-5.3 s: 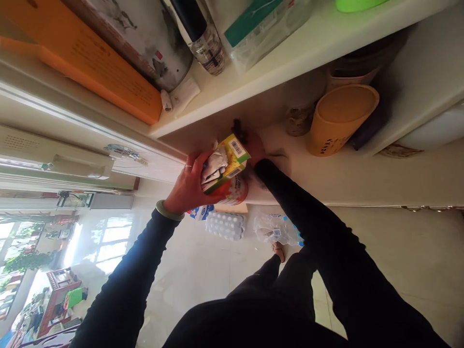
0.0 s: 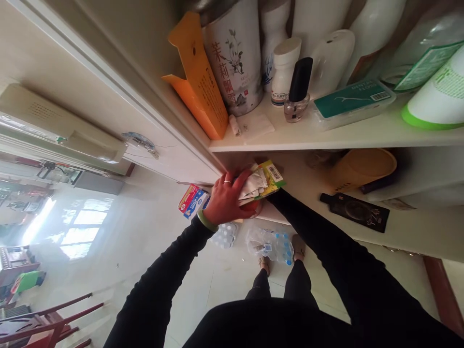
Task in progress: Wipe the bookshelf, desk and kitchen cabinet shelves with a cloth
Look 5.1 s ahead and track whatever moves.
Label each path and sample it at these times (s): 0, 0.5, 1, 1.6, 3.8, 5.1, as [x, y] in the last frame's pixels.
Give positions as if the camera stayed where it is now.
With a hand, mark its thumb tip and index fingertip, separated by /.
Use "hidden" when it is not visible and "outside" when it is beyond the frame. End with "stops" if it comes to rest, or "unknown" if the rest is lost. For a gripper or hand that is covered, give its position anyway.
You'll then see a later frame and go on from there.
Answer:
yellow-green box with sachets: [261, 182] [261, 182] [261, 181] [275, 166] [255, 153] [255, 153]
orange plastic tub: [250, 206] [250, 206] [249, 209] [260, 195] [257, 165] [257, 165]
black bottle-shaped sachet: [357, 211] [357, 211] [357, 211] [357, 211] [367, 214] [240, 192]
left hand: [255, 206]/[251, 170] [255, 205]/[252, 169] [254, 205]/[251, 169] [268, 190]/[260, 155] [336, 210]/[340, 202] [230, 201]/[232, 198]

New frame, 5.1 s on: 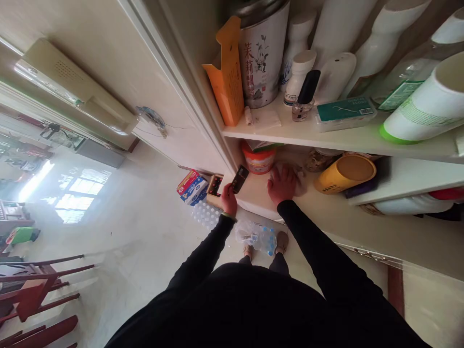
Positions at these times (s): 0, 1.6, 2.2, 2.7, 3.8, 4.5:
grey cleaning cloth: [289, 179] [320, 206] [340, 214] [396, 233] [370, 226] [370, 232]
black bottle-shaped sachet: [239, 179] [244, 165] stops
yellow lidded canister: [345, 173] [346, 172] [314, 180] [297, 181] stops
purple bottle-shaped sachet: [361, 189] [361, 189] [361, 189] [361, 189] [329, 188] [255, 193]
left hand: [229, 186]/[231, 184] [350, 192]/[333, 163] [327, 191]/[311, 168] [305, 194]/[290, 168] [345, 205]/[347, 210] [239, 193]/[237, 197]
right hand: [269, 180]/[274, 167] [299, 206]/[294, 196] [323, 219]/[316, 205] [385, 242]/[377, 225] [348, 224]/[360, 218] [348, 225]/[358, 220]

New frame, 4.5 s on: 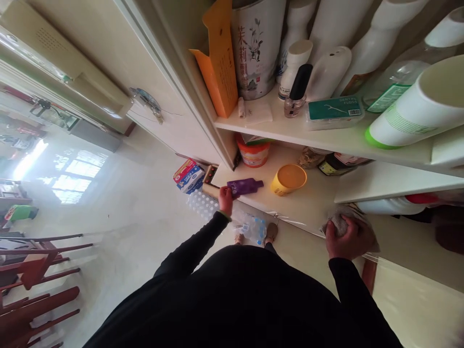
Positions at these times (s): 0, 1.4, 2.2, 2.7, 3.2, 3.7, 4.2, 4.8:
grey cleaning cloth: [348, 228] [314, 204] stops
purple bottle-shaped sachet: [244, 187] [261, 176] [244, 165] [233, 158] [233, 156] stops
left hand: [231, 185]/[229, 188] [257, 185]/[257, 170] unknown
right hand: [329, 221]/[340, 217] [300, 201]/[304, 195] stops

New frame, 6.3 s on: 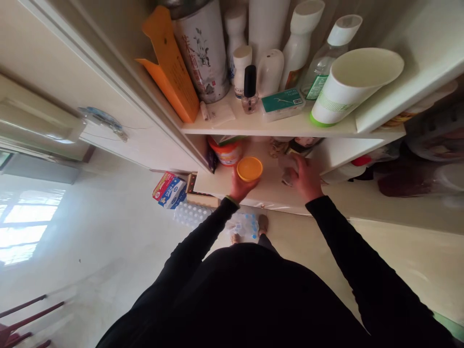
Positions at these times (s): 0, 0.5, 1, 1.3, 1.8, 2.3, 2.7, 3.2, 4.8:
grey cleaning cloth: [290, 169] [261, 177] [237, 171] [232, 180] [233, 176] [264, 192] [260, 159] [273, 180] [261, 163]
yellow lidded canister: [249, 171] [238, 172] [230, 169] [231, 170] [233, 171] stops
left hand: [262, 177]/[241, 158] [251, 182]/[230, 160] [249, 173]/[233, 157] [247, 176]/[235, 165] [249, 178]/[236, 164] [247, 180]/[230, 161] [245, 182]/[227, 164] stops
right hand: [287, 169]/[287, 154] [261, 181]/[258, 166] [240, 170]/[233, 163] [236, 178]/[227, 172] [239, 174]/[230, 170] [255, 198]/[252, 187] [249, 162]/[248, 151] [264, 186]/[262, 174] [248, 168]/[247, 156]

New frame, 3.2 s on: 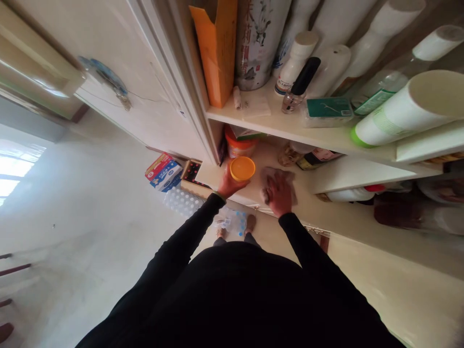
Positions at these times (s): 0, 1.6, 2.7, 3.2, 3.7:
grey cleaning cloth: [278, 186] [269, 165] [297, 196] [298, 195] [271, 173]
jar with white lid: [289, 155] [289, 155] hidden [273, 174] [259, 181]
right hand: [268, 189]/[268, 177] [256, 168]/[256, 155] [283, 195]/[287, 182] [301, 189]/[297, 181] [263, 170]/[266, 160]

